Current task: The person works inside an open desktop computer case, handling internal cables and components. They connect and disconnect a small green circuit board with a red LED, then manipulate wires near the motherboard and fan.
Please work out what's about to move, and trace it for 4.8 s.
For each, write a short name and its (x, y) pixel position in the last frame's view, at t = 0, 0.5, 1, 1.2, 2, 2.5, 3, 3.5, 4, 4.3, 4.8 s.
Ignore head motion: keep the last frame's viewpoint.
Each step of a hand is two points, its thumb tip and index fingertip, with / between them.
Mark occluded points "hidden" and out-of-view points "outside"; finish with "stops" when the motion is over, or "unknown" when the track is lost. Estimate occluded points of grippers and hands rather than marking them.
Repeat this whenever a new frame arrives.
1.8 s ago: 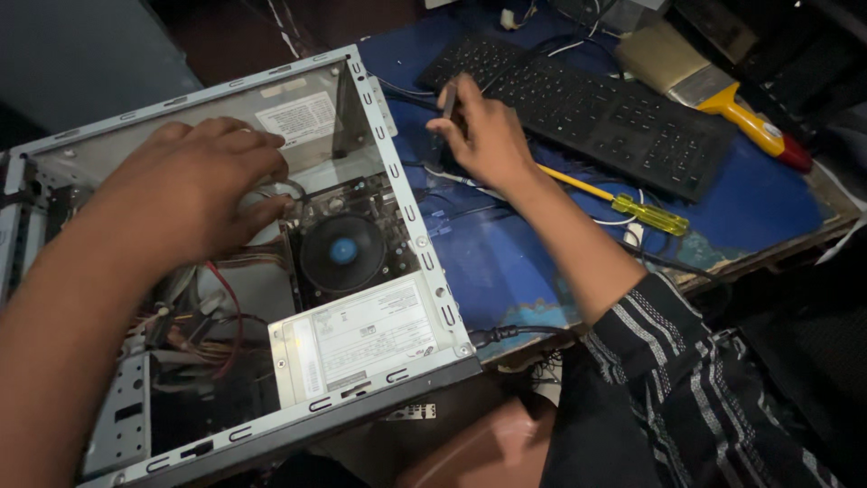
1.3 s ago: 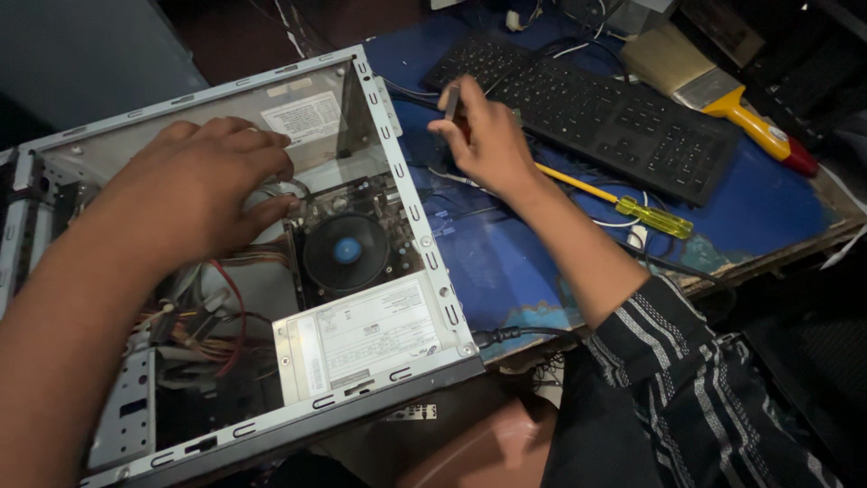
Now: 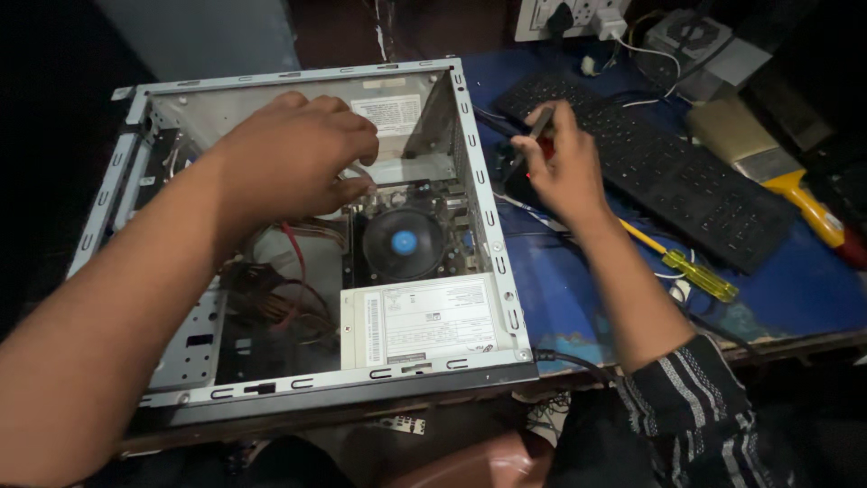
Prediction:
metal tweezers: (536, 130) (552, 125) (549, 134) (550, 130) (523, 146) (499, 173) (508, 187) (534, 187) hidden hidden hidden
left hand: (362, 192)/(358, 165) (368, 194)/(366, 167) (380, 194)/(375, 163) (379, 188)/(385, 149) (317, 170)/(409, 120) (352, 179)/(384, 145) (360, 185)/(383, 154) (379, 193)/(398, 160) (389, 181)/(412, 145) (388, 186)/(409, 150) (382, 188)/(401, 153)
right hand: (513, 135)/(533, 116) (534, 130)/(553, 111) (531, 140)/(550, 123) (531, 139)/(550, 122) (505, 159)/(521, 149) (490, 191)/(500, 180) (501, 199)/(505, 185) (523, 195)/(520, 177) (536, 186)/(532, 169) (537, 187)/(529, 165) (528, 190)/(528, 170)

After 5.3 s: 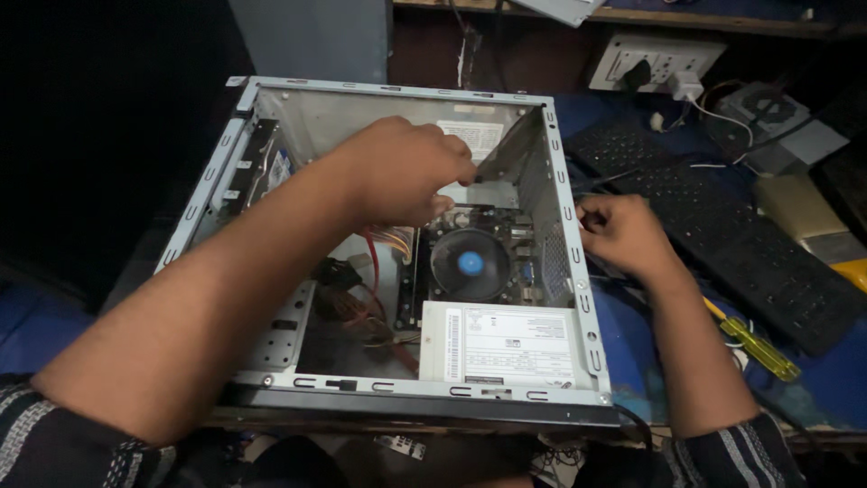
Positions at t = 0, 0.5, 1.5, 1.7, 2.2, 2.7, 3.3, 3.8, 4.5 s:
metal tweezers: hidden (574, 221) hidden hidden hidden hidden hidden hidden (544, 214)
left hand: (441, 209)/(461, 182) (439, 215)/(456, 185) (441, 213)/(458, 185) (449, 214)/(462, 190) (489, 199)/(498, 189) (534, 183)/(530, 162) (519, 182)/(519, 165) (465, 199)/(471, 167) (395, 114)/(385, 90)
right hand: (573, 233)/(579, 220) (570, 232)/(577, 225) (574, 233)/(573, 217) (579, 232)/(578, 211) (613, 238)/(616, 225) (642, 235)/(651, 228) (634, 246)/(644, 238) (606, 241)/(607, 224) (533, 223)/(546, 207)

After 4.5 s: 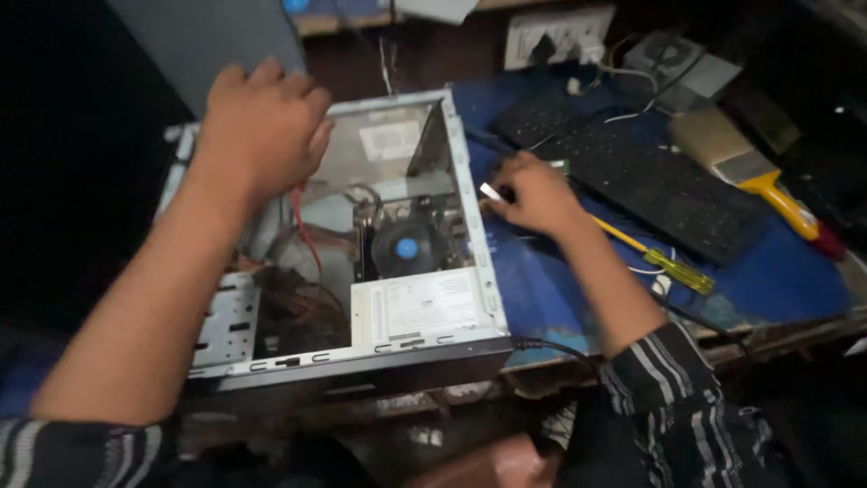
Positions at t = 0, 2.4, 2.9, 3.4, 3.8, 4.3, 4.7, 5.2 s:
metal tweezers: (492, 194) (506, 206) (515, 214) (504, 214) (519, 212) (517, 210) stops
right hand: (483, 204)/(492, 187) (496, 188)/(523, 199) (492, 192)/(518, 201) (492, 198)/(521, 208) (505, 203)/(516, 193) (521, 212)/(530, 207) stops

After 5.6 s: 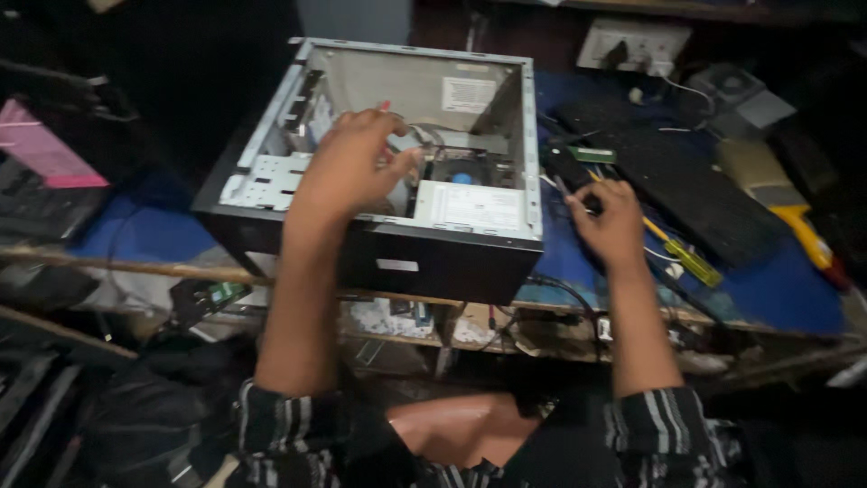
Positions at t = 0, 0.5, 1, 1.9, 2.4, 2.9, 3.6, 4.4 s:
metal tweezers: (564, 188) (569, 185) (578, 203) (578, 203) (578, 203) (578, 203) (575, 209) (582, 219)
black power cable: (569, 289) (569, 289) (583, 289) (770, 198) (743, 198) (677, 228) (562, 329) (562, 329)
left hand: (417, 154)/(400, 128) (416, 161)/(399, 142) (423, 158)/(407, 138) (437, 157)/(415, 138) (433, 157)/(416, 134) (423, 161)/(406, 136) (340, 123)/(328, 98) (324, 164)/(323, 128)
right hand: (563, 194)/(575, 196) (564, 194)/(573, 201) (531, 259)/(554, 276) (831, 111)/(806, 138) (777, 153)/(779, 104) (714, 223)/(724, 179) (574, 219)/(584, 200) (601, 240)/(599, 238)

